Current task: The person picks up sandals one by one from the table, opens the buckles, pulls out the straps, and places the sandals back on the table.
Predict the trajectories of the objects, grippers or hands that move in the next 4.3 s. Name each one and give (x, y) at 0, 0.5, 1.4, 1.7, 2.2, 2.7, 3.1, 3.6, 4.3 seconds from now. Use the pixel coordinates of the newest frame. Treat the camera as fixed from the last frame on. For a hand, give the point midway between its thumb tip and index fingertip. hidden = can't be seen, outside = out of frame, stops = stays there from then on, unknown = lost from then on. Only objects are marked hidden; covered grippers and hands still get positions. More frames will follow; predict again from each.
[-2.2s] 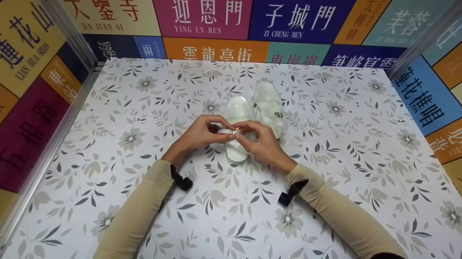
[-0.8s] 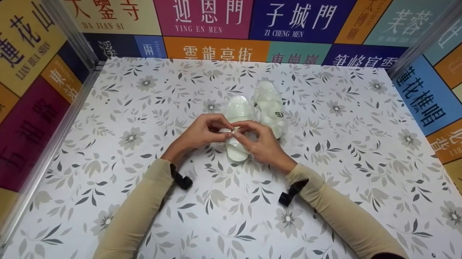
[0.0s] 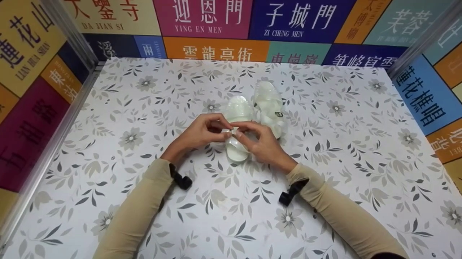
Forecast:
translucent pale green sandal: (238, 129) (238, 129) (238, 129) (238, 129) (238, 129) (238, 129) (238, 129) (238, 128) (236, 109)
left hand: (235, 130) (234, 130) (234, 128) (234, 128) (233, 124) (237, 122) (231, 119) (234, 118) (231, 105)
right hand: (237, 127) (237, 127) (239, 127) (240, 127) (247, 124) (268, 136) (256, 132) (249, 134) (245, 118)

